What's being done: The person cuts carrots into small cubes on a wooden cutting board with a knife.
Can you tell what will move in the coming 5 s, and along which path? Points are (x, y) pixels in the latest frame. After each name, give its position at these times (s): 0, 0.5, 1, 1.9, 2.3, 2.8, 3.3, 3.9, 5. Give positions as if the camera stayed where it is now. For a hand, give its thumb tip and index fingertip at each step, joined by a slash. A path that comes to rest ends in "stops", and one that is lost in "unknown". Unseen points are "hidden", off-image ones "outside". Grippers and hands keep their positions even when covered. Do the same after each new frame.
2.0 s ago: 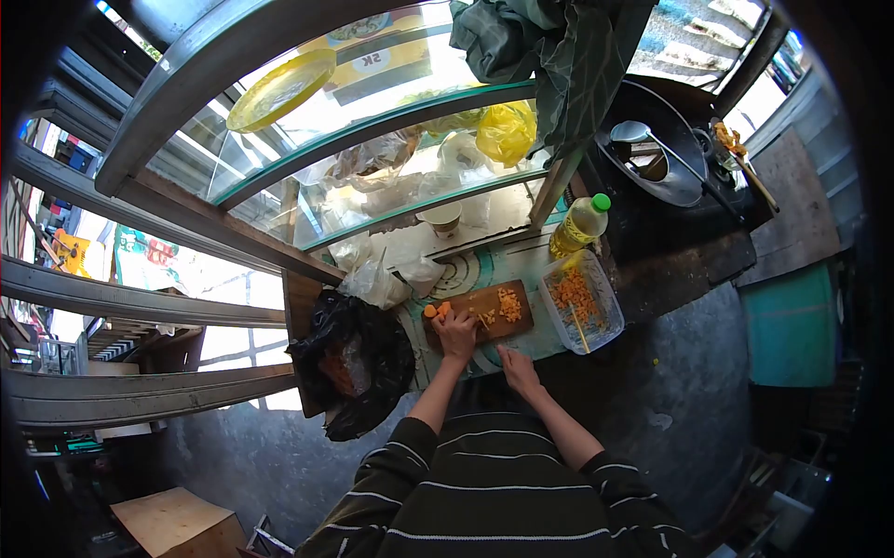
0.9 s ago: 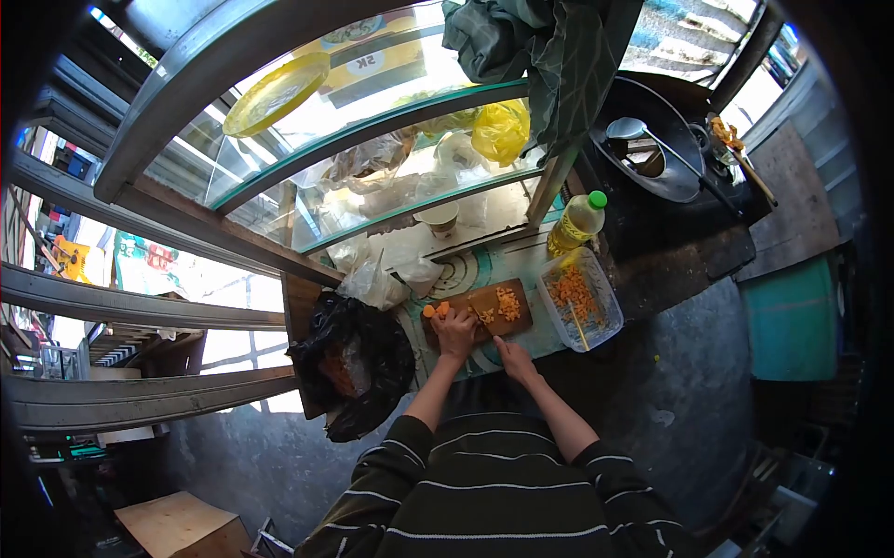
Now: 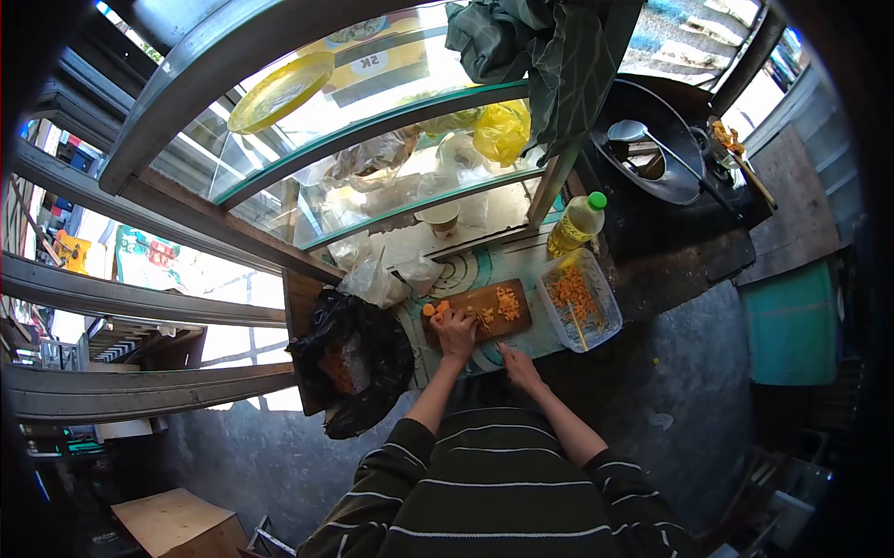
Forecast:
kitchen knife: (494, 340) (495, 341) (497, 339) (518, 332) (518, 341) (488, 331) (488, 325) (505, 335) (521, 342)
bunch of carrot strips: (481, 315) (482, 316) (484, 316) (499, 308) (492, 310) hidden hidden hidden hidden
carrot chunk: hidden hidden hidden hidden hidden (431, 313) (426, 310) (445, 299) (482, 297)
left hand: (476, 323)/(474, 319) (475, 322)/(473, 319) (477, 322)/(474, 320) (499, 312)/(491, 303) (483, 309)/(479, 302) (439, 309)/(438, 303) (430, 307)/(423, 296) (463, 314)/(455, 300) (506, 308)/(490, 287)
right hand: (502, 344)/(508, 366) (502, 346)/(507, 364) (506, 345)/(508, 369) (526, 351)/(534, 353) (527, 351)/(523, 365) (495, 341)/(493, 357) (495, 332)/(491, 350) (513, 338)/(509, 356) (532, 345)/(522, 365)

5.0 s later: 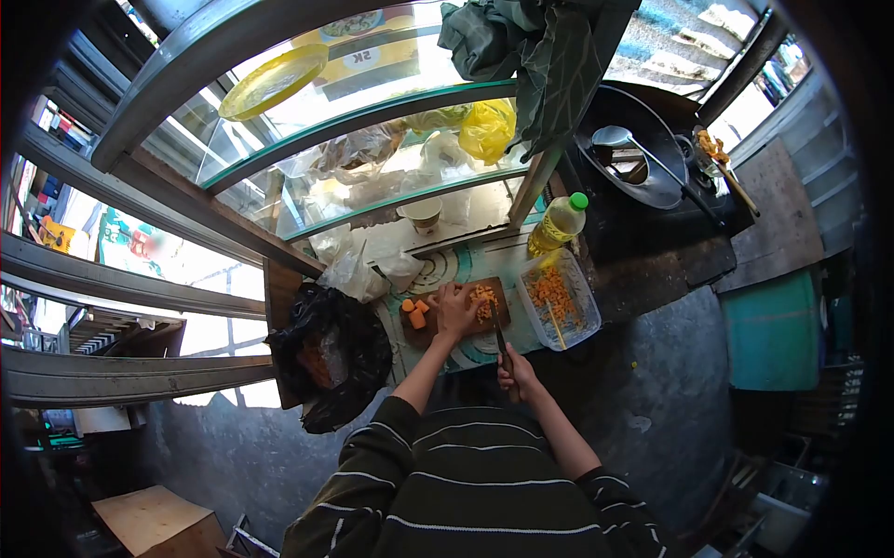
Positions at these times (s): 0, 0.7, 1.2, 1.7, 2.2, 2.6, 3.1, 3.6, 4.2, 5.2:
kitchen knife: (500, 339) (498, 334) (475, 330) (476, 337) (475, 335) (476, 334) (485, 339) (481, 340) (474, 333) (470, 327)
carrot chunk: (461, 294) (458, 292) (457, 311) stops
left hand: (485, 306)/(470, 285) (471, 299)/(467, 290) (457, 321)/(451, 309) (461, 324)/(455, 311) (462, 323)/(455, 312) (461, 320)/(465, 307) (460, 314)/(454, 313) stops
right hand: (510, 343)/(500, 362) (507, 338)/(498, 357) (484, 340)/(483, 359) (486, 345)/(485, 355) (483, 342)/(485, 353) (485, 339)/(489, 354) (494, 347)/(496, 358) (485, 349)/(486, 357) (483, 344)/(486, 353) (481, 337)/(483, 347)

